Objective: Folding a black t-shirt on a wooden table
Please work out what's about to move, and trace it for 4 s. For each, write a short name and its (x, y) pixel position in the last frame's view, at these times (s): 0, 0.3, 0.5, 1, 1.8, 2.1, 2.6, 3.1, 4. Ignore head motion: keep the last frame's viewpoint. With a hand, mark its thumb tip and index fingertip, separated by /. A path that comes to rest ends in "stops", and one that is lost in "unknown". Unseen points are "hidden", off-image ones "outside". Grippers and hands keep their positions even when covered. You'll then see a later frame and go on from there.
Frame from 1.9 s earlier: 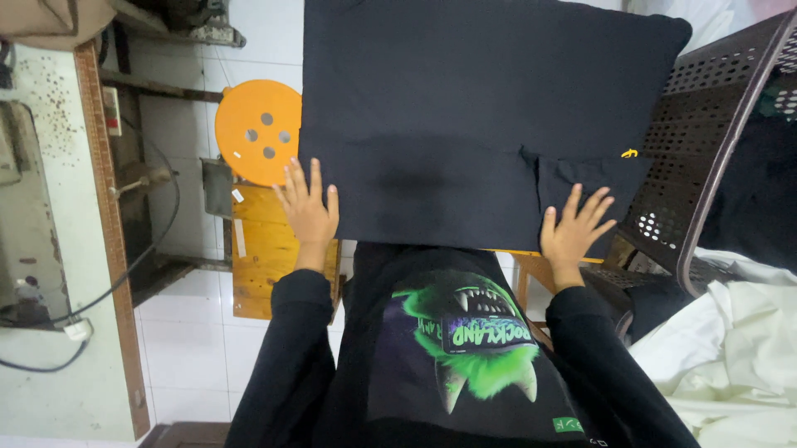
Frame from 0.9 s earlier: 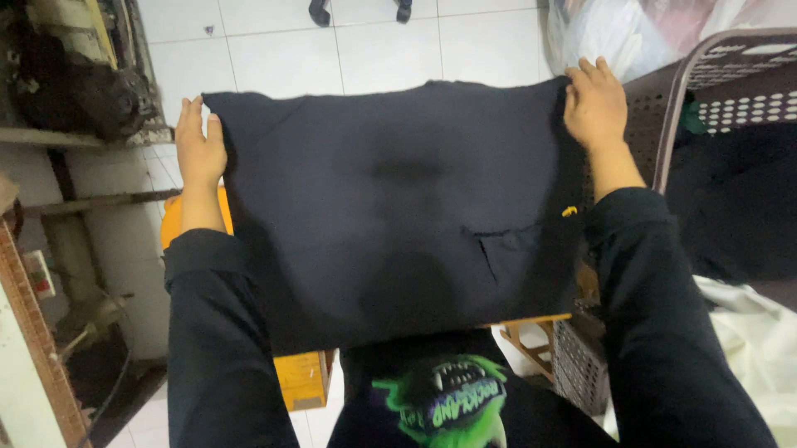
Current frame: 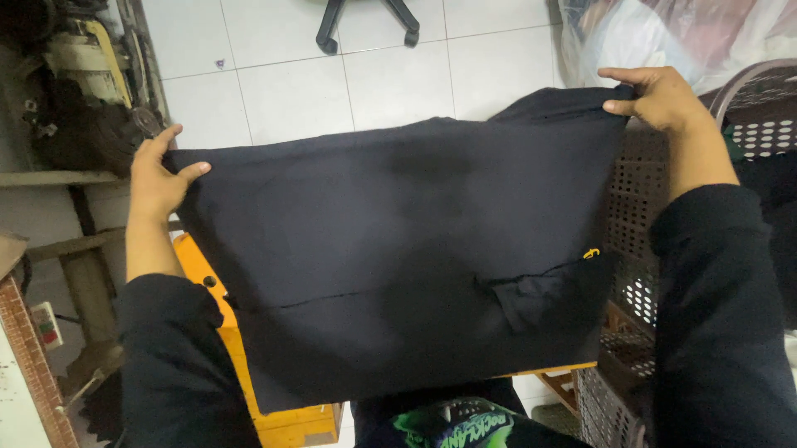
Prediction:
black t-shirt: (411, 255) (413, 260) (413, 263) (413, 286) (414, 298) (418, 321) (420, 330) (422, 328) (414, 300)
left hand: (205, 167)/(181, 127) (195, 177)/(176, 164) (182, 203)/(178, 197) (177, 245)/(172, 245) (175, 296)/(162, 285) (171, 343)/(162, 337) (213, 382)/(219, 377) (247, 394)/(236, 353) (228, 288)/(218, 288)
right hand: (605, 109)/(601, 71) (611, 142)/(611, 133) (619, 148)/(570, 111) (614, 187)/(614, 175) (609, 231)/(609, 203) (659, 262)/(663, 248) (594, 378)/(589, 357) (552, 411)/(559, 376) (591, 209)/(593, 208)

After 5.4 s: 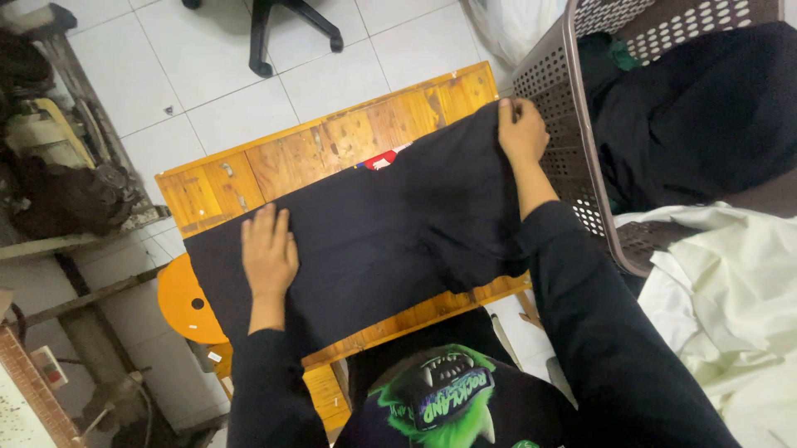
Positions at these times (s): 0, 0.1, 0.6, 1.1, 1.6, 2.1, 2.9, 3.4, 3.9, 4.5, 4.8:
black t-shirt: (367, 236) (368, 233) (367, 231) (360, 239) (343, 236) (339, 238) (321, 246) (310, 252) (305, 252) (283, 254) (255, 263)
left hand: (288, 233)/(286, 210) (297, 226)/(287, 199) (307, 205)/(300, 188) (241, 217)/(235, 213) (187, 217)/(175, 214) (135, 228)/(158, 231) (122, 281)/(112, 278) (80, 275)/(88, 272) (77, 270)/(88, 273) (84, 268)/(82, 286) (121, 282)/(150, 274)
right hand: (503, 99)/(515, 102) (504, 100)/(514, 99) (474, 136)/(481, 113) (362, 159)/(367, 155) (361, 140)/(366, 143) (373, 139)/(382, 148) (381, 141)/(381, 142) (378, 142)/(379, 142) (361, 147)/(366, 141) (165, 223)/(174, 220) (139, 231)/(140, 227)

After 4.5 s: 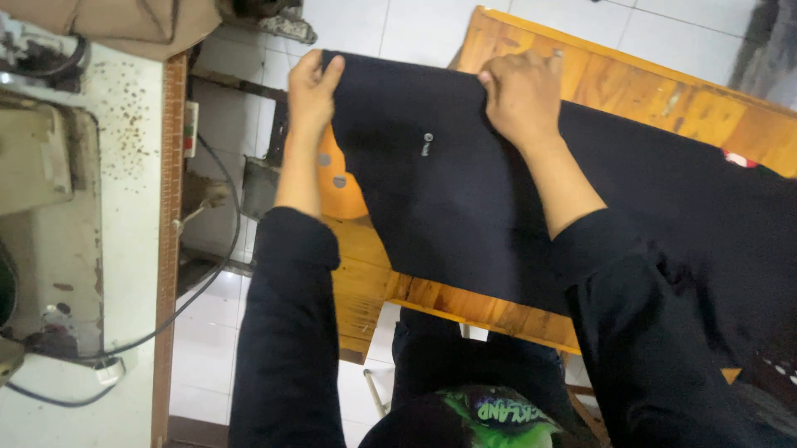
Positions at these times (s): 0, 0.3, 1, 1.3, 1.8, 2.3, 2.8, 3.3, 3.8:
black t-shirt: (573, 205) (566, 200) (554, 191) (558, 190) (654, 232) (686, 257) (654, 241) (661, 253) (663, 249)
left hand: (340, 58)/(324, 77) (342, 99)/(349, 107) (344, 206)/(358, 198) (344, 214)/(340, 196) (462, 221)/(452, 186) (543, 253)/(549, 214) (686, 351)/(719, 332) (690, 353)/(713, 346) (681, 348)/(698, 337)
right hand: (482, 76)/(487, 80) (479, 69)/(483, 64) (405, 65)/(401, 65) (392, 49)/(390, 39) (624, 262)/(651, 237) (736, 354)/(786, 333) (785, 338)/(770, 340) outside outside

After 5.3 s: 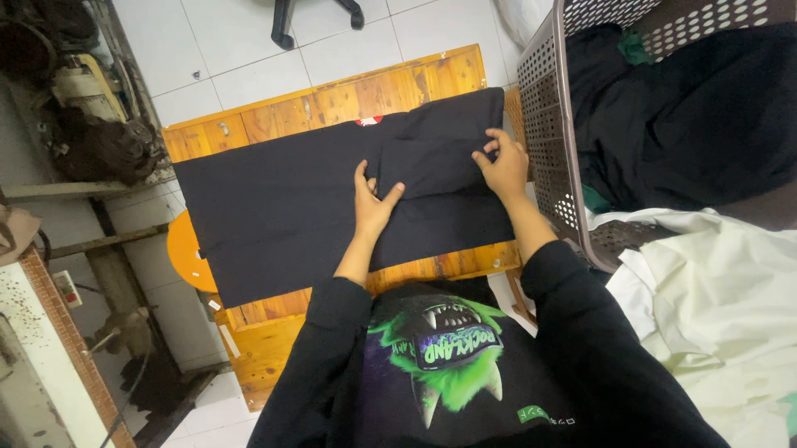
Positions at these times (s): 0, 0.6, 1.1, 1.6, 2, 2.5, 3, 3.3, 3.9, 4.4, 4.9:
black t-shirt: (351, 199) (350, 196) (352, 189) (352, 189) (352, 189) (352, 189) (352, 189) (346, 182) (333, 195) (291, 199) (276, 207)
left hand: (400, 187)/(365, 162) (377, 213)/(348, 171) (417, 196)/(420, 168) (387, 143)/(373, 113) (356, 130)/(342, 99) (363, 201)/(345, 173) (206, 289)/(187, 289) (175, 283)/(209, 280) (176, 295)/(172, 294) (155, 308)/(163, 295) (186, 311)/(172, 304)
right hand: (476, 156)/(488, 134) (492, 185)/(529, 143) (473, 166)/(479, 134) (434, 126)/(433, 95) (425, 108)/(427, 74) (428, 166)/(425, 133) (301, 251)/(283, 228) (247, 232)/(254, 224) (155, 199)/(148, 190) (121, 205)/(118, 208) (110, 184)/(118, 184)

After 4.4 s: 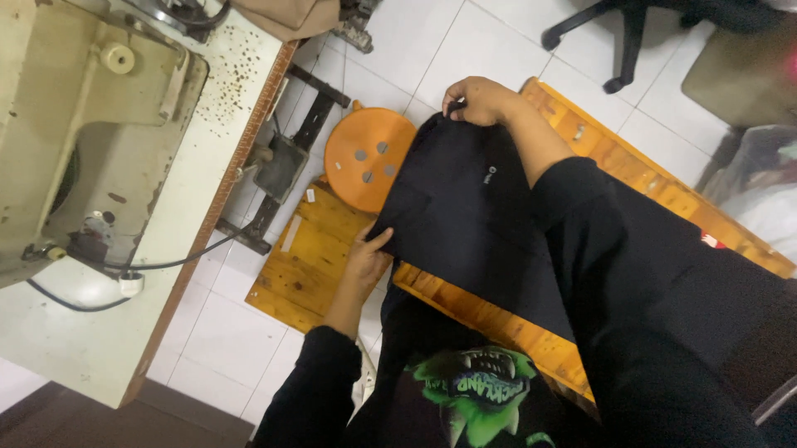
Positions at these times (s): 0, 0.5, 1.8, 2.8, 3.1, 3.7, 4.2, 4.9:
black t-shirt: (585, 255) (624, 282) (636, 278) (684, 299) (684, 299) (685, 295) (663, 286) (655, 288)
left hand: (390, 230)/(390, 215) (482, 297)/(491, 289) (547, 323)/(565, 319) (554, 304)/(562, 273) (561, 270)/(580, 246) (586, 222)/(612, 196) (556, 245)/(580, 220) (568, 379)/(546, 328)
right hand: (454, 117)/(445, 116) (569, 154)/(574, 160) (630, 196)/(645, 186) (612, 230)/(636, 202) (585, 274)/(621, 250) (580, 287)/(613, 270) (686, 303)/(714, 300) (688, 237)/(698, 206)

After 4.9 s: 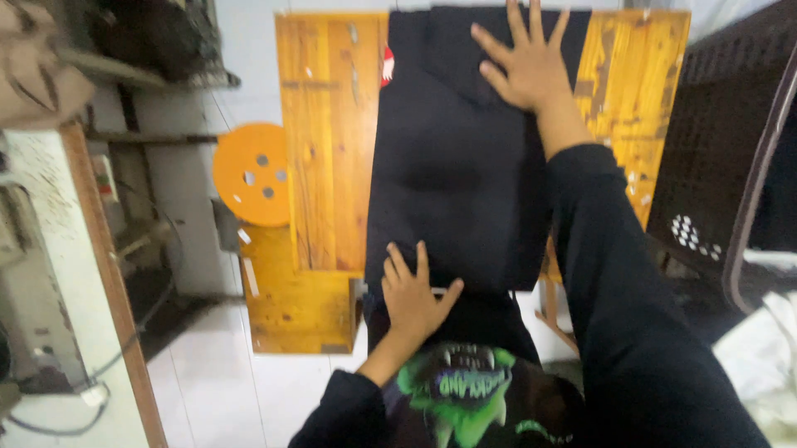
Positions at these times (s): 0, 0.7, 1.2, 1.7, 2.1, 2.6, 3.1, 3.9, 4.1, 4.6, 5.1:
black t-shirt: (471, 139) (478, 170) (479, 168) (483, 175) (483, 176) (483, 176) (486, 178) (484, 175) (484, 175) (482, 164) (494, 222)
left hand: (460, 281)/(419, 242) (387, 200)/(382, 197) (385, 192)/(378, 192) (438, 272)/(438, 241) (387, 203)/(368, 199) (388, 195)/(396, 192) (403, 207)/(405, 192) (437, 239)/(428, 204) (430, 235)/(425, 201) (404, 270)/(391, 266) (412, 335)/(389, 295)
right hand: (479, 65)/(472, 26) (559, 213)/(570, 209) (556, 183)/(569, 176) (519, 253)/(538, 220) (556, 214)/(575, 207) (573, 207)/(579, 200) (568, 211)/(575, 201) (535, 216)/(559, 188) (541, 216)/(553, 185) (541, 274)/(552, 276) (559, 342)/(588, 296)

